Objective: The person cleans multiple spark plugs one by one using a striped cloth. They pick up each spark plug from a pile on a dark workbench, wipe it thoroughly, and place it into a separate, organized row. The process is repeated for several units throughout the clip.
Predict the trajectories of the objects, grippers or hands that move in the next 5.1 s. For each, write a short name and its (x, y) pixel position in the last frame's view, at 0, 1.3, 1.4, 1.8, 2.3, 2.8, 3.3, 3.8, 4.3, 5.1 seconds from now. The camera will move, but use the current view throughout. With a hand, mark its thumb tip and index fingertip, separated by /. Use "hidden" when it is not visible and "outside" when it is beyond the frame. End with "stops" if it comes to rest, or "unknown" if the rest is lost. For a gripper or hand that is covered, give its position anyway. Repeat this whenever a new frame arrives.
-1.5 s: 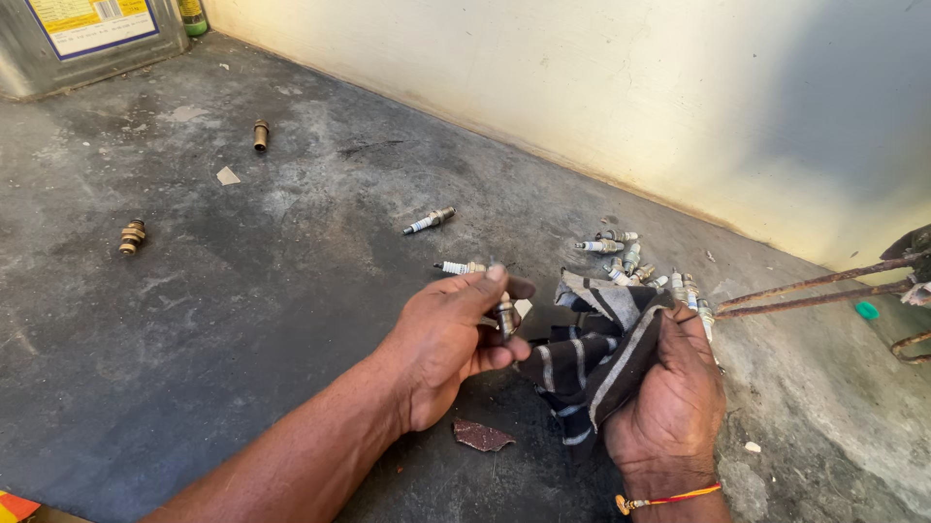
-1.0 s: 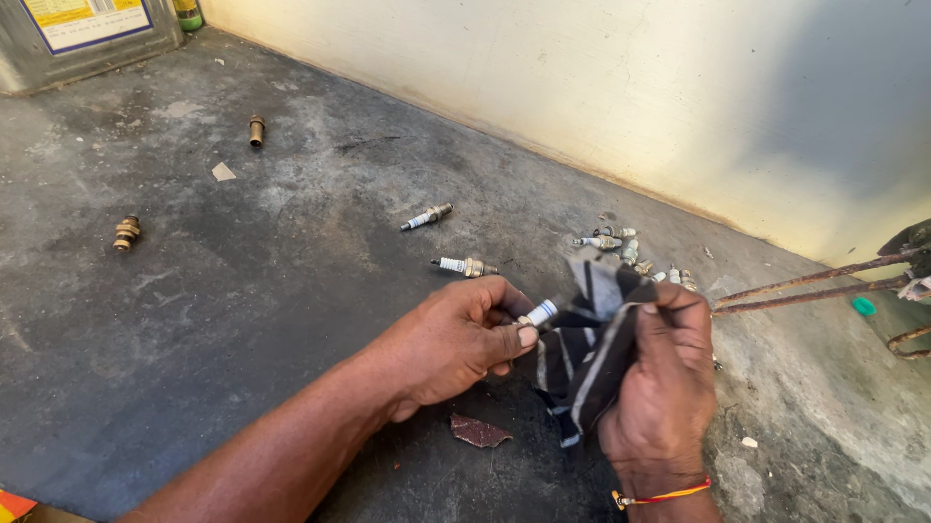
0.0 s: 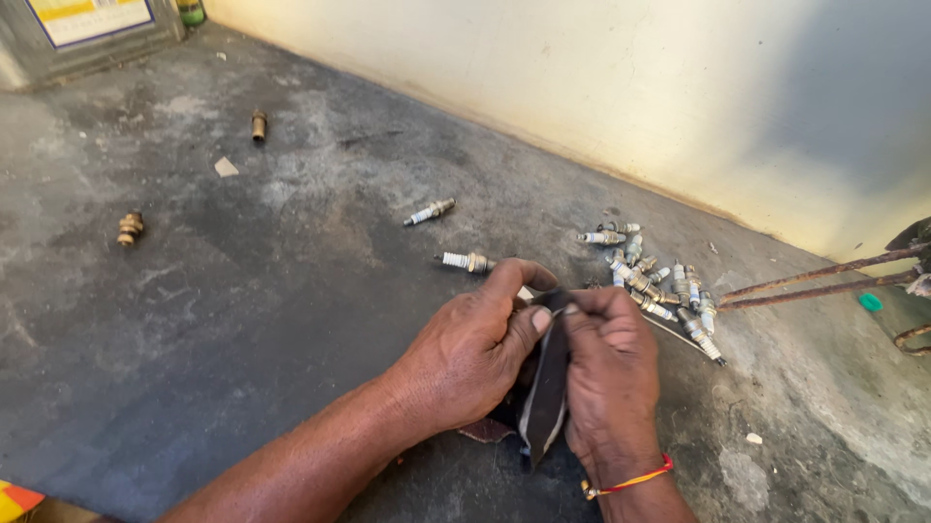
dark striped cloth: (544, 381) (590, 345) (606, 346) (558, 363) (521, 386) (514, 380) (522, 385) (511, 403) (570, 357) (520, 377)
spark plug with blue bands: hidden (550, 329) (520, 301) (508, 301) (496, 291) (516, 306) (503, 281) (496, 282) (525, 300) (509, 277)
left hand: (540, 314)/(540, 291) (541, 346)/(535, 332) (528, 307)/(529, 308) (519, 289)/(512, 302) (527, 291)/(512, 310) (521, 274)/(504, 315) (529, 283)/(514, 314) (532, 287)/(517, 313) (530, 290)/(540, 269) (530, 282)/(517, 296)
right hand: (569, 302)/(570, 301) (647, 299)/(648, 294) (684, 299)/(671, 295) (605, 311)/(611, 295) (539, 319)/(542, 313) (535, 334)/(546, 320) (554, 317)/(565, 308) (536, 331)/(547, 323) (631, 312)/(610, 296) (550, 322)/(561, 313)

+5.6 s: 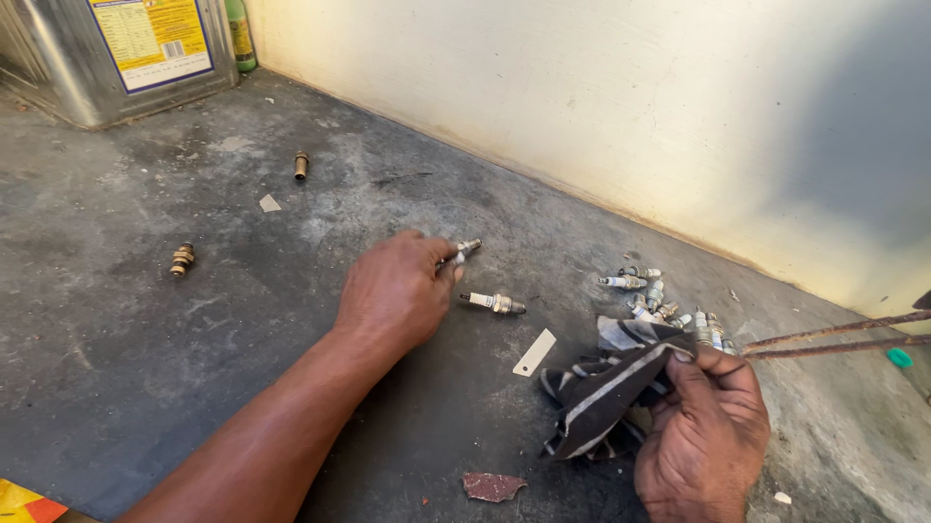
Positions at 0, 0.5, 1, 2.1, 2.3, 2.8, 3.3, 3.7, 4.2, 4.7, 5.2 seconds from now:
dark striped cloth: (611, 389) (607, 389) (607, 388) (544, 425) (569, 427) (552, 403) (548, 424) (634, 392) (605, 401) (553, 417) (594, 392)
spark plug with blue bands: (452, 269) (452, 286) hidden (438, 293) stops
white spark plug: (493, 302) (493, 302) (513, 313) (524, 339) (552, 359) (537, 351) (525, 345) (559, 340) (558, 344) (551, 316) (556, 359)
left hand: (458, 272)/(450, 264) (433, 285)/(445, 261) (487, 303)/(509, 299) (559, 344)/(545, 354) (579, 375)/(573, 358) (557, 339)/(545, 375) (561, 349)/(551, 361) (558, 342)/(567, 320) (549, 338)/(559, 312) (551, 315)/(552, 310) (543, 319)/(559, 352)
right hand: (680, 356)/(692, 356) (676, 353)/(688, 351) (672, 353)/(676, 346) (575, 367)/(575, 360) (597, 357)/(595, 353) (569, 372)/(590, 364) (585, 356)/(584, 351) (712, 360)/(695, 341) (666, 348)/(641, 337) (589, 360)/(578, 353) (645, 355)/(636, 335)

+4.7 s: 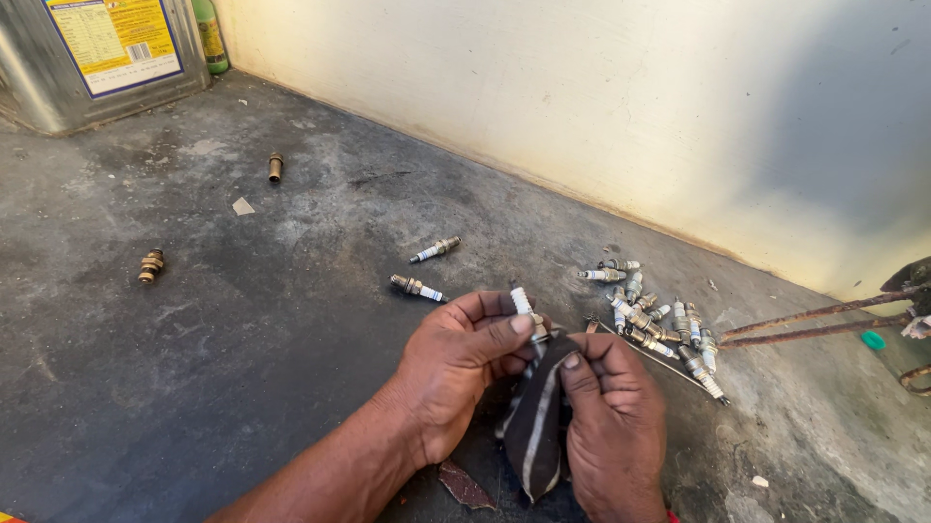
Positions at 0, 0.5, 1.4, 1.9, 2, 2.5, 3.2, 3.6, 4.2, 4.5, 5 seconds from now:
dark striped cloth: (535, 414) (575, 387) (531, 418) (526, 416) (524, 422) (541, 410) (529, 411) (529, 414) (536, 401) stops
white spark plug: (528, 314) (534, 356) (517, 336) (508, 325) (511, 321) (525, 342) (530, 342) (528, 351) stops
left hand: (529, 312)/(531, 307) (522, 316)/(540, 349) (537, 327)/(531, 308) (540, 315)/(526, 364) (537, 321)/(531, 362) (551, 354)/(540, 366) (528, 324)/(521, 348) (534, 328)/(523, 343) (536, 334)/(531, 341) (534, 332)/(525, 342) (530, 328)/(519, 360)
right hand: (569, 356)/(559, 349) (624, 349)/(614, 329) (558, 354)/(550, 348) (550, 371)/(561, 362) (549, 363)/(552, 357) (579, 344)/(582, 337) (562, 352)/(564, 341) (566, 362)/(568, 337) (580, 354)/(591, 331) (587, 348)/(602, 330) (588, 346)/(602, 329)

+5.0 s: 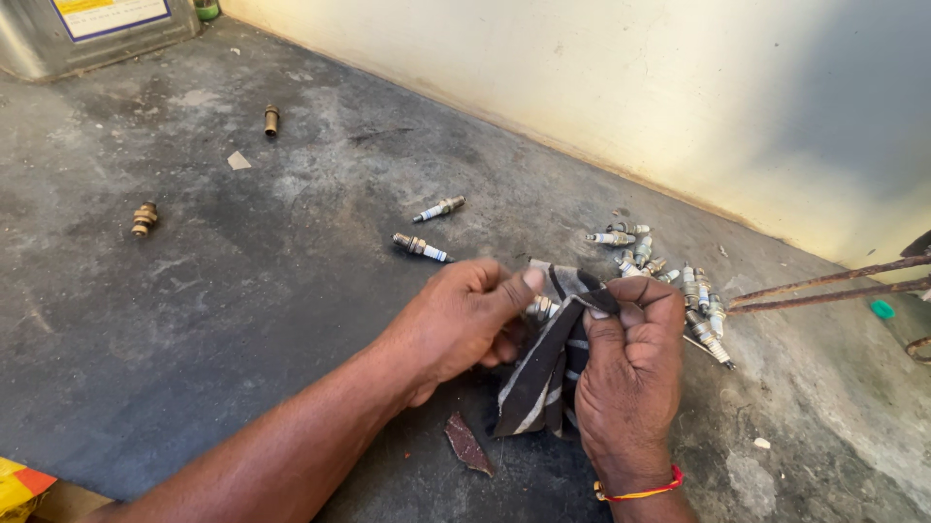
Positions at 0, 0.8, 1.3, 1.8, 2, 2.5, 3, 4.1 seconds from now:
dark striped cloth: (547, 356) (573, 352) (519, 350) (551, 367) (533, 362) (519, 375) (595, 345) (617, 332)
white spark plug: (540, 307) (536, 293) hidden hidden hidden hidden (475, 238) (415, 253)
left hand: (538, 283)/(526, 316) (529, 266)/(514, 293) (537, 267)/(527, 313) (569, 303)/(542, 310) (548, 271)/(536, 315) (550, 274)/(545, 309) (469, 192)/(479, 228) (414, 269)/(410, 250)
right hand: (598, 302)/(613, 284) (627, 299)/(661, 273) (536, 320)/(551, 301) (581, 302)/(574, 293) (574, 301)/(590, 286) (550, 316)/(571, 302) (658, 312)/(693, 297) (688, 297)/(717, 291)

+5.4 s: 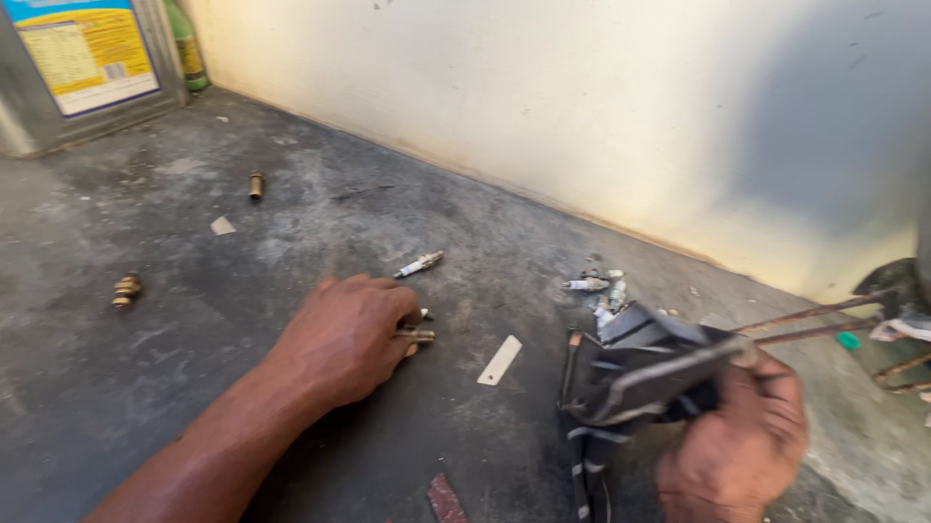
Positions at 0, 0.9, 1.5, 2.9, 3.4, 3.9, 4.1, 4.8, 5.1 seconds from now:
dark striped cloth: (640, 381) (678, 416) (524, 326) (503, 395) (508, 403) (548, 378) (480, 386) (498, 424) (508, 435)
white spark plug: (413, 334) (417, 343) (398, 321) stops
white spark plug: hidden (692, 373) hidden (476, 340) (484, 340) (474, 360) (463, 383) (452, 364) (472, 366)
left hand: (411, 346)/(400, 335) (422, 361)/(418, 345) (516, 345)/(513, 370) (477, 337)/(491, 360) (486, 329)/(502, 340) (473, 317)/(469, 370) (481, 334)/(483, 395) (492, 362)/(481, 382) (501, 383)/(486, 383)
right hand: (729, 364)/(734, 363) (683, 391)/(704, 373) (537, 387)/(545, 368) (495, 390)/(517, 350) (528, 359)/(523, 373) (580, 362)/(568, 343) (492, 397)/(498, 353) (511, 399)/(514, 390) (525, 383)/(519, 373)

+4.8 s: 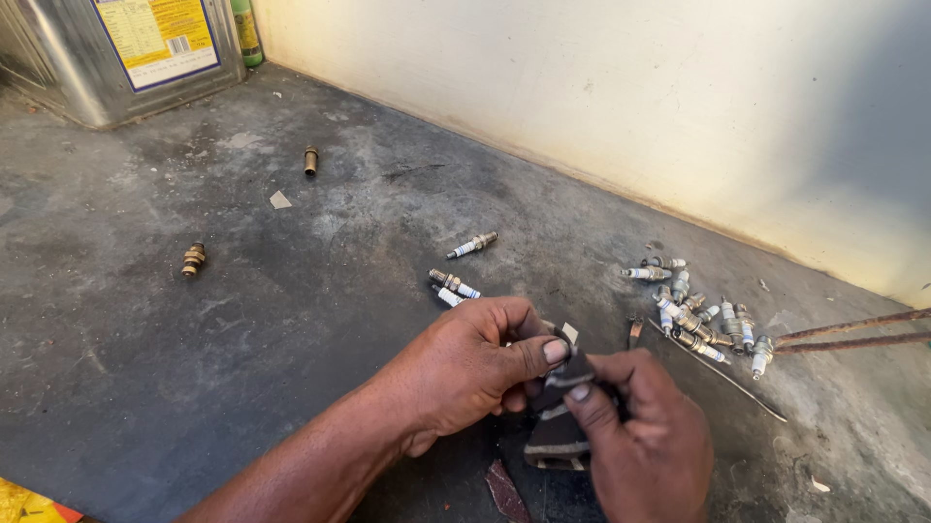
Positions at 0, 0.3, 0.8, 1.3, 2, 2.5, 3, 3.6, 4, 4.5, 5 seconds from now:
dark striped cloth: (560, 411) (571, 423) (573, 428) (714, 407) (617, 401) (656, 416) (679, 390) (655, 390) (730, 437) (751, 410) (616, 389)
white spark plug: (518, 347) (539, 350) (527, 350) (472, 308) (464, 313) stops
left hand: (560, 348)/(546, 367) (570, 369)/(551, 368) (573, 363)/(563, 368) (469, 319)/(477, 300) (496, 336)/(481, 341) (334, 382)/(325, 386) unknown
right hand: (575, 387)/(578, 378) (590, 372)/(582, 361) (596, 372)/(590, 363) (800, 367)/(812, 364) (645, 374)/(656, 352) (672, 420)/(672, 404) (695, 387)/(694, 375) (662, 391)/(672, 373) (760, 375)/(773, 391) (858, 348)/(836, 351) (617, 366)/(628, 370)

